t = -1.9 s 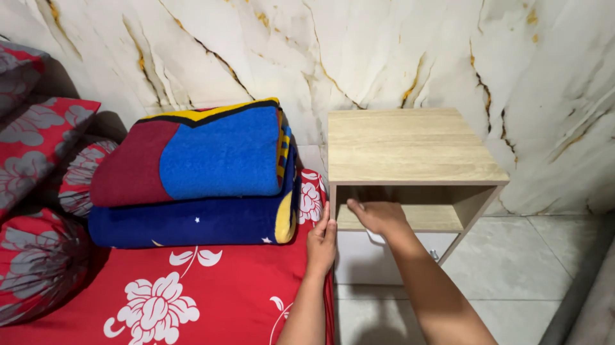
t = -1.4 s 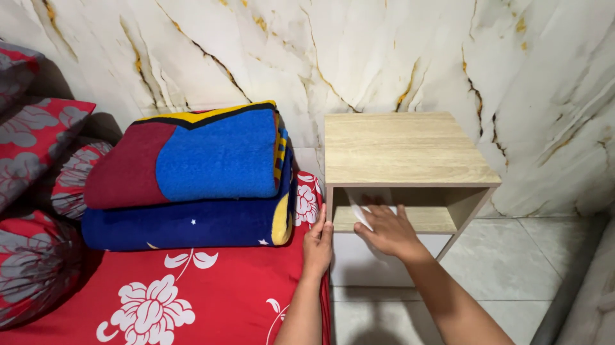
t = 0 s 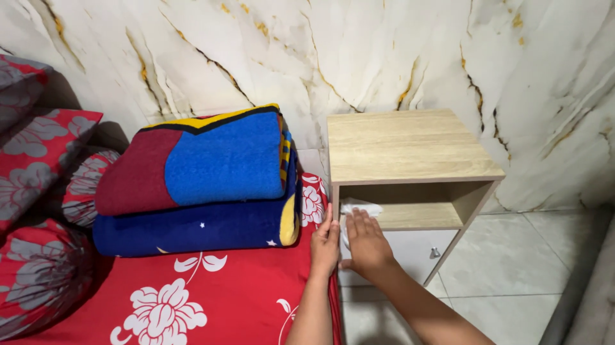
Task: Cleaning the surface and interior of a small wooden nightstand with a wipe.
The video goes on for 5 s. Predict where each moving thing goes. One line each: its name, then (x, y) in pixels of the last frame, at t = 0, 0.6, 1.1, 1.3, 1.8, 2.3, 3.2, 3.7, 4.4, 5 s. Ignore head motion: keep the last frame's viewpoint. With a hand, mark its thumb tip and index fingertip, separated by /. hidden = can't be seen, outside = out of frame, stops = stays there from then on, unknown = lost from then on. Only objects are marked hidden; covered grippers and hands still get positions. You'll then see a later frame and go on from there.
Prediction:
white wipe: (354, 215) (349, 218) (348, 218) (345, 231) (366, 222) (376, 229) (407, 219) (413, 214) (412, 224) (419, 220)
right hand: (342, 266)/(349, 212) (345, 254)/(359, 210) (346, 254)/(359, 208) (340, 262)/(346, 211) (356, 221)/(364, 203) (353, 213)/(375, 214) (388, 202)/(409, 213) (394, 206)/(416, 209) (390, 208)/(414, 207) (398, 219)/(417, 202)

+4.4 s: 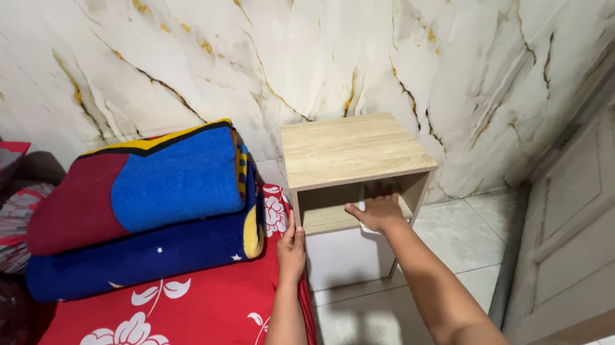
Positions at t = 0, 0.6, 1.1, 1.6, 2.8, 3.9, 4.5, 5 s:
white wipe: (368, 219) (373, 216) (381, 207) (358, 215) (370, 202) hidden hidden hidden
right hand: (346, 208)/(368, 204) (355, 217)/(370, 199) (361, 228)/(375, 198) (337, 206)/(355, 205) (347, 179)/(348, 166) (339, 172)/(339, 156) (338, 176)/(339, 159) (320, 178)/(322, 160)

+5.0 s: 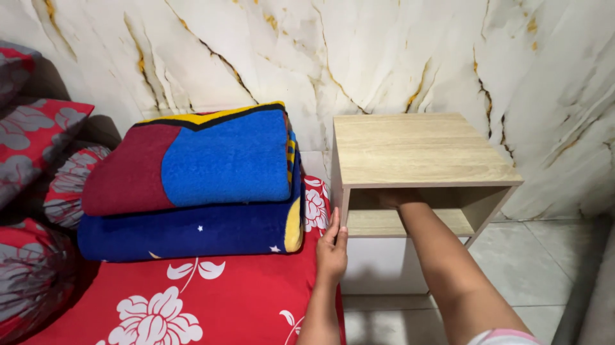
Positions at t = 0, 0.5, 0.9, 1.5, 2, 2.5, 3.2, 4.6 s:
white wipe: hidden (381, 207) (382, 203) hidden hidden (367, 205) (358, 206) (357, 210)
right hand: (368, 182)/(372, 162) (369, 185)/(367, 168) (366, 179)/(367, 164) (355, 180)/(356, 163) (351, 177)/(354, 163) (353, 182)/(351, 173) (338, 189)/(340, 177) (340, 194)/(341, 183)

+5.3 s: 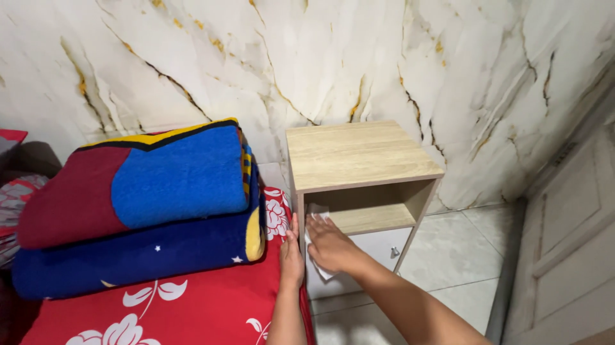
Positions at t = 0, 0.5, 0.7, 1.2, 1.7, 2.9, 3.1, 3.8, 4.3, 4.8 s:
white wipe: (316, 238) (359, 222) (392, 218) (332, 242) (325, 209) hidden hidden (313, 246) (303, 235) (304, 229)
right hand: (311, 245)/(309, 223) (353, 232)/(359, 219) (376, 220)/(393, 207) (315, 222)/(318, 224) (306, 188)/(307, 177) (348, 173)/(348, 162) (325, 176)/(325, 162) (314, 205)/(300, 204) (316, 206)/(297, 203) (312, 198)/(300, 201)

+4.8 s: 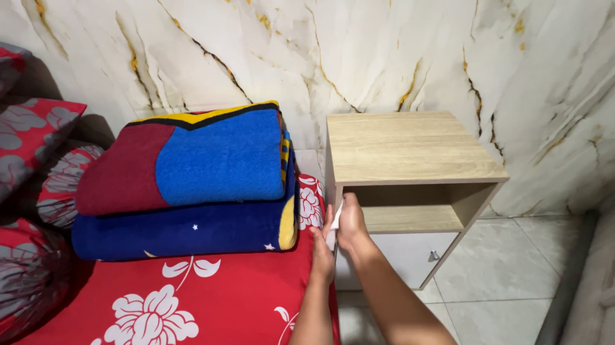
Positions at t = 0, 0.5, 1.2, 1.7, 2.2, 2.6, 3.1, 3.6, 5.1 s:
white wipe: (335, 223) (340, 217) hidden hidden hidden hidden (345, 218) (345, 227) (448, 272)
left hand: (310, 228)/(331, 207) (310, 226)/(330, 205) (314, 227)/(333, 206) (333, 236)/(336, 201) (340, 236)/(338, 200) (332, 234)/(337, 200) (313, 235)/(333, 202) (306, 236)/(334, 205) (392, 244)/(408, 246)
right hand: (347, 192)/(334, 194) (342, 191)/(334, 192) (355, 150)/(337, 144) (359, 142)/(340, 135) (357, 143)/(342, 135) (354, 146)/(341, 139) (346, 194)/(335, 197) (351, 221)/(349, 205) (445, 255)/(433, 225)

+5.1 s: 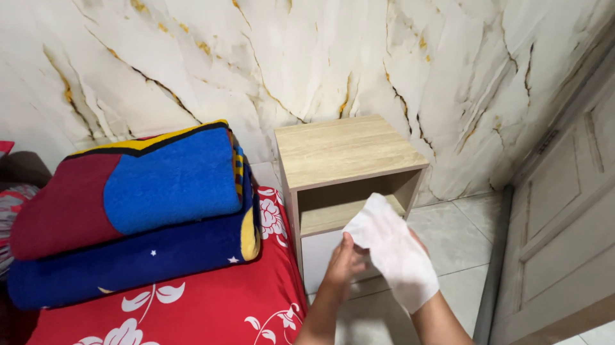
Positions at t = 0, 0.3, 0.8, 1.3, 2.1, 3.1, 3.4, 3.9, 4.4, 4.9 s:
white wipe: (392, 249) (368, 264) (352, 272) (373, 207) (361, 211) (406, 206) (416, 186) (423, 190) (402, 199) (411, 191)
left hand: (346, 235)/(361, 235) (343, 240)/(358, 233) (327, 245)/(333, 256) (354, 193)/(365, 197) (361, 199)/(358, 207) (409, 178)/(400, 175) (421, 192)/(414, 176) (433, 192)/(417, 175) (400, 197)/(400, 194) (416, 195)/(411, 190)
right hand: (384, 233)/(372, 210) (409, 217)/(390, 221) (366, 156)/(363, 141) (377, 151)/(391, 141) (373, 153)/(388, 145) (388, 147)/(385, 134) (389, 144)/(387, 132) (389, 146)/(388, 134) stops

